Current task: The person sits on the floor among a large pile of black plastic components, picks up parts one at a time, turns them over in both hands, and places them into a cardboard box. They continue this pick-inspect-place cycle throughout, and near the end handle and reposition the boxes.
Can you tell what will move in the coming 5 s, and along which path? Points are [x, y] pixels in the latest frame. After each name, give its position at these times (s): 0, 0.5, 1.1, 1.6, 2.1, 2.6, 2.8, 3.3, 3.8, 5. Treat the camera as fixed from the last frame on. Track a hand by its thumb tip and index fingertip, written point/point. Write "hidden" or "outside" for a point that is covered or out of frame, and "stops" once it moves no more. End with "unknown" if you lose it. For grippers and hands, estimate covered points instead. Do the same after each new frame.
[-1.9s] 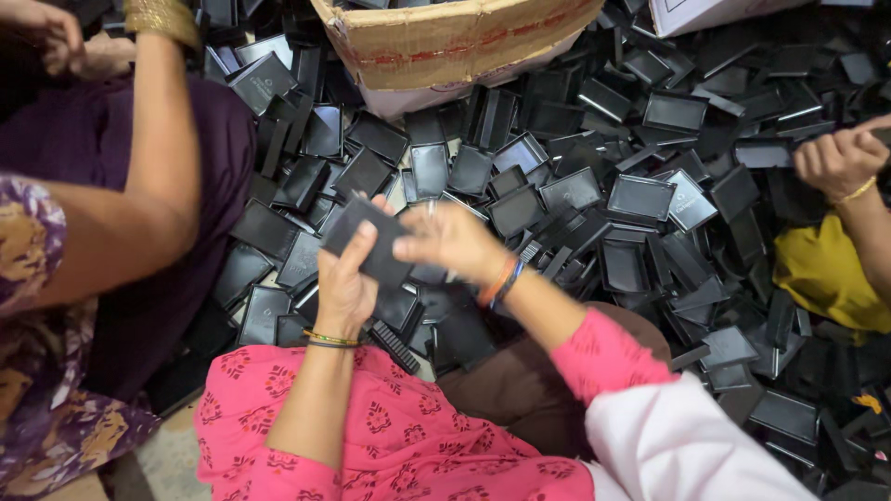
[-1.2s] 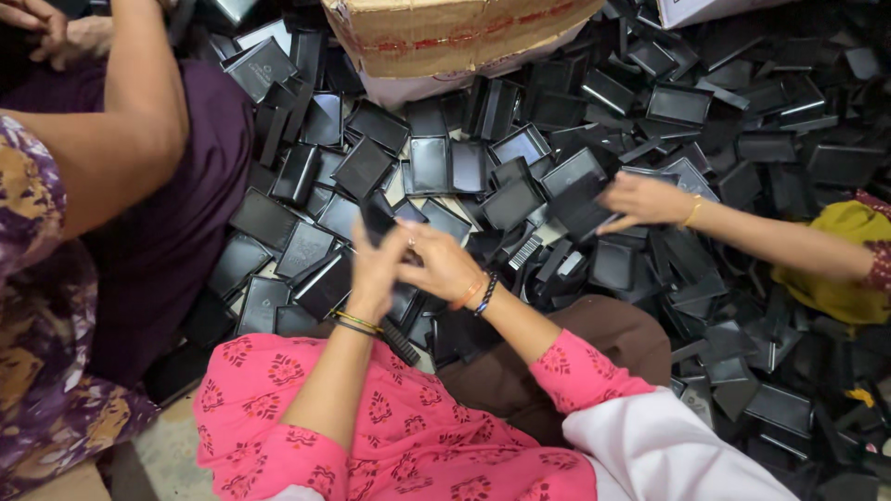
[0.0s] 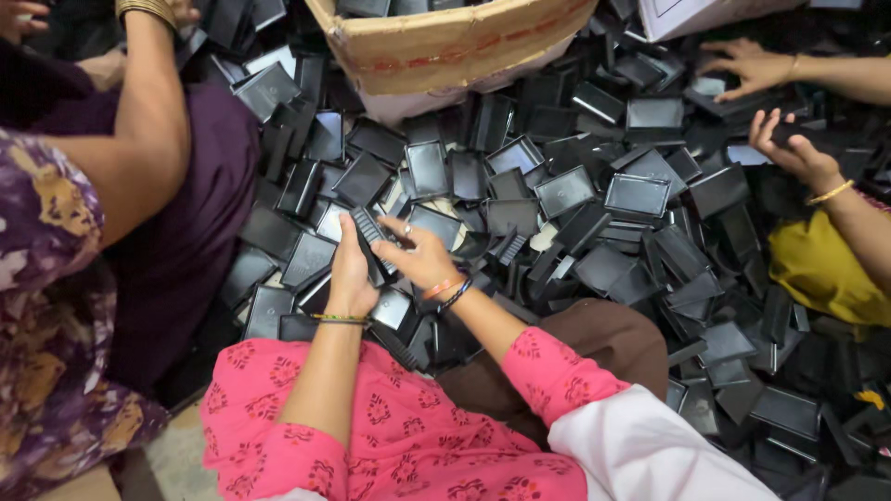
black plastic case half: [365, 259] [376, 285] hidden hidden hidden hidden hidden hidden hidden hidden
ribbed black plastic case half: [373, 237] [385, 270] hidden hidden hidden hidden hidden hidden hidden hidden
black plastic case half: hidden [390, 218] [390, 218] [383, 222] [404, 272] [341, 269] [344, 278] [384, 276] [379, 278] hidden
ribbed black plastic case half: hidden hidden hidden hidden [332, 183] [323, 180] [345, 191] [404, 237] [385, 268] hidden
left hand: [339, 217]/[368, 215] [331, 220]/[361, 247] [344, 232]/[370, 240] [352, 242]/[331, 211] [402, 243]/[379, 224] [303, 231]/[304, 240] [319, 226]/[329, 233] [347, 221]/[390, 219] [321, 232]/[365, 244] [320, 347]/[314, 334]
right hand: [378, 249]/[380, 221] [394, 303]/[408, 276] [462, 211]/[462, 214] [405, 218]/[410, 222] [410, 263]/[405, 262] [322, 214]/[329, 176] [349, 218]/[350, 210] [396, 270]/[411, 224] [398, 306]/[404, 271] [367, 259]/[346, 243]

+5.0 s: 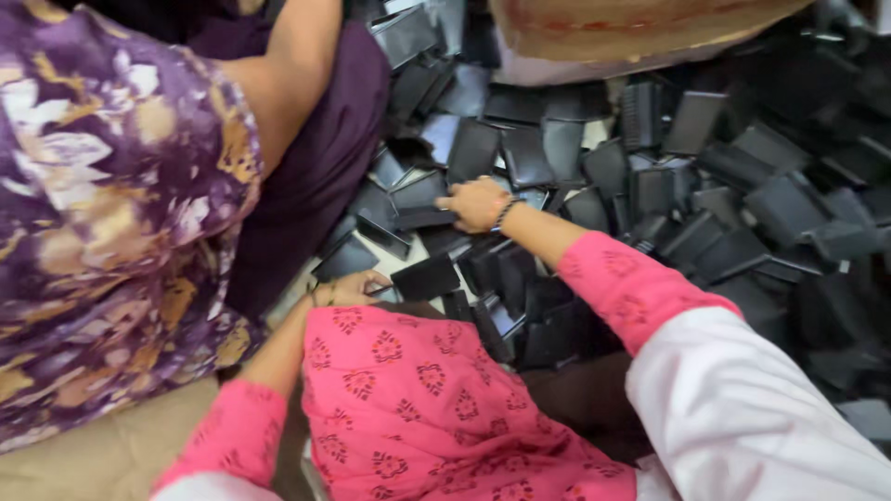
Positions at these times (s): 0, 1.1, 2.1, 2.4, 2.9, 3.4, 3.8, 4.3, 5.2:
ribbed black plastic case half: [425, 218] [445, 261] [478, 280] [479, 283] [545, 304] [535, 267] [534, 289] [540, 271] [537, 273]
black plastic case lid: hidden hidden hidden [639, 218] [579, 292] [543, 268] [546, 286] [547, 269] [547, 271]
left hand: [398, 305]/[392, 290] [426, 216]/[406, 202] [464, 226]/[480, 235] [450, 228]/[483, 238] [557, 277]/[558, 274] [490, 211]/[525, 201] [496, 224]/[535, 231] [494, 215]/[534, 206] [491, 214]/[529, 212]
right hand: [459, 228]/[441, 207] [484, 285]/[486, 259] [700, 243]/[747, 238] [605, 237]/[633, 206] [595, 292]/[591, 255] [540, 305]/[553, 258] [531, 348]/[558, 282] [537, 305]/[567, 249] [536, 301]/[551, 257]

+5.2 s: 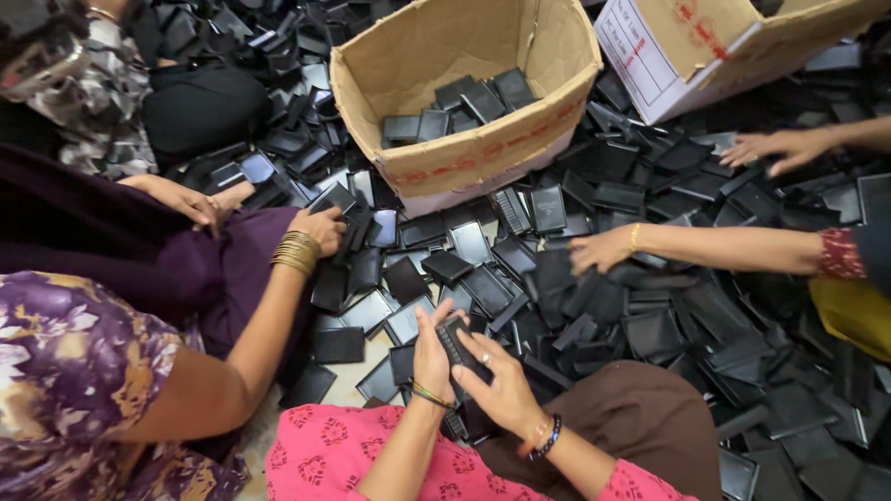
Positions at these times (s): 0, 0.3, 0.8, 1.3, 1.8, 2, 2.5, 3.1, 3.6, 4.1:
ribbed black plastic case half: [462, 351] [450, 347] [474, 61] hidden hidden hidden hidden hidden hidden hidden
black plastic case lid: [469, 347] [455, 342] [477, 58] hidden hidden hidden hidden hidden hidden hidden
glossy black plastic case: hidden hidden hidden hidden [462, 316] [472, 344] [466, 359] [453, 345] [500, 80] hidden
left hand: [415, 312]/[450, 304] [395, 312]/[427, 325] [353, 313]/[382, 311] [432, 306]/[419, 295] [412, 307]/[443, 307] [447, 320]/[450, 325] [418, 304]/[453, 300] [452, 331]/[442, 293] [343, 303]/[331, 304] [416, 322]/[379, 335]
right hand: [460, 372]/[464, 333] [463, 379]/[473, 343] [498, 109]/[524, 88] [480, 270]/[495, 267] [475, 321]/[476, 302] [472, 339]/[484, 315] [469, 362]/[472, 329] [472, 358]/[464, 337] [444, 221]/[453, 217] [441, 405]/[436, 389]

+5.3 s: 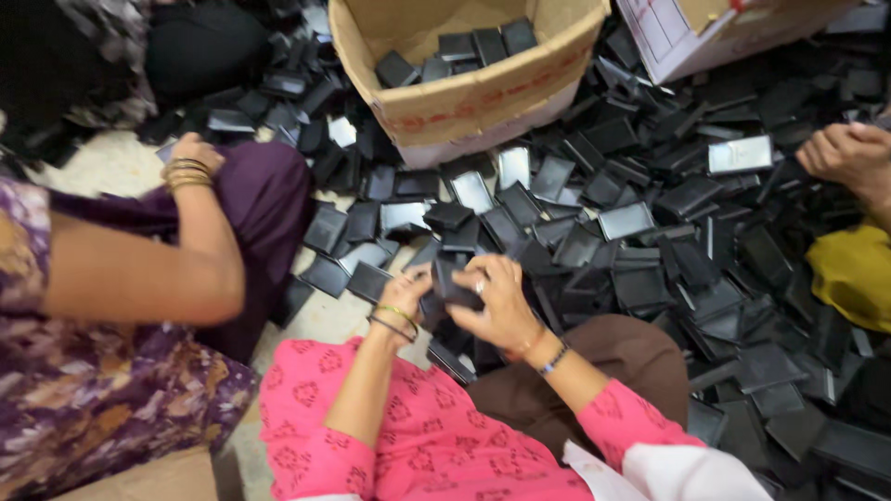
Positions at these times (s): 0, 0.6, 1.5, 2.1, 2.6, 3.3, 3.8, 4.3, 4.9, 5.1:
ribbed black plastic case: [457, 283] [444, 282] [409, 300] hidden hidden hidden hidden hidden hidden hidden
black plastic case half: [448, 216] [448, 216] [448, 216] [456, 218] [355, 264] [352, 271] [365, 286] [391, 308] [386, 301] [413, 291]
ribbed black plastic case half: hidden hidden hidden hidden hidden hidden hidden hidden [444, 271] [422, 280]
left hand: [431, 276]/[438, 270] [384, 249]/[415, 237] [355, 276]/[388, 280] [389, 255]/[405, 264] [327, 257]/[332, 232] [314, 249]/[325, 256] [338, 249]/[343, 253] [366, 269]/[370, 277] [344, 265]/[381, 266] [387, 257]/[419, 263]
right hand: [463, 297]/[468, 272] [459, 293]/[469, 256] [430, 333]/[427, 311] [454, 233]/[465, 205] [360, 274]/[363, 269] [485, 279]/[488, 278] [409, 361]/[413, 358] [556, 251]/[567, 220] [433, 291]/[450, 258] [425, 302]/[430, 270]

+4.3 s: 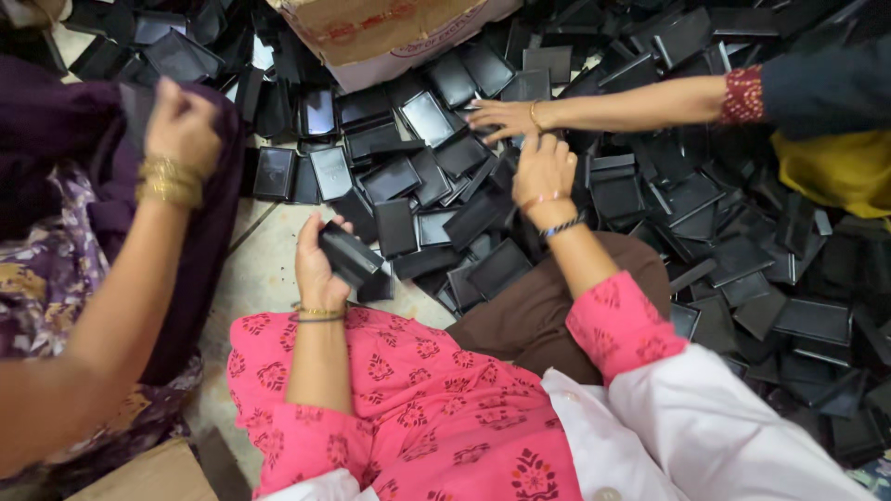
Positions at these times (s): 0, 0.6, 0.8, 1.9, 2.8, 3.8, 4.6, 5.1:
black plastic case half: [351, 255] [346, 251] [376, 236] hidden hidden hidden hidden hidden
ribbed black plastic case half: hidden [403, 206] [380, 219] hidden hidden hidden hidden hidden
black plastic case half: hidden hidden hidden hidden [332, 231] [390, 227] [379, 240] hidden
left hand: [312, 216]/[320, 224] [287, 215]/[330, 209] [335, 198]/[373, 200] [267, 223]/[302, 211] [283, 203]/[299, 201] [340, 186]/[392, 202] [317, 203]/[364, 230] [309, 208]/[344, 208]
right hand: [523, 165]/[532, 127] [395, 229]/[407, 190] [387, 243]/[387, 206] [385, 33]/[396, 22] [373, 231]/[366, 179] [403, 263]/[377, 207] [385, 259]/[388, 229] [416, 154]/[439, 121]

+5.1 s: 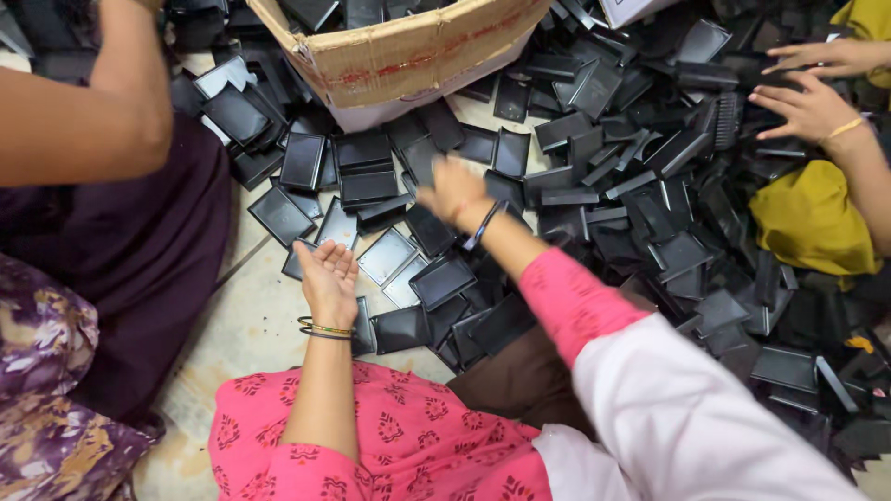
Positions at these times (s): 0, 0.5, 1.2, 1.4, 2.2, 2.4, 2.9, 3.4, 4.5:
black plastic case half: hidden hidden [490, 220] [432, 269] [375, 303] [387, 343] [387, 285] [384, 290] hidden
ribbed black plastic case half: hidden hidden hidden hidden [430, 271] [429, 268] [437, 282] [399, 257] hidden
left hand: [297, 247]/[334, 246] [421, 275]/[401, 241] [401, 255]/[383, 241] [449, 301]/[440, 250] [399, 259]/[402, 280] [424, 312]/[416, 290] [374, 258]/[365, 266] [332, 249]/[376, 236] [286, 251]/[331, 243]
right hand: [415, 196]/[439, 164] [482, 216]/[490, 222] [467, 221]/[482, 209] [423, 259]/[432, 241] [440, 313]/[433, 296] [446, 311]/[434, 277] [429, 301]/[444, 269] [396, 277]/[402, 245] [447, 116]/[474, 70]

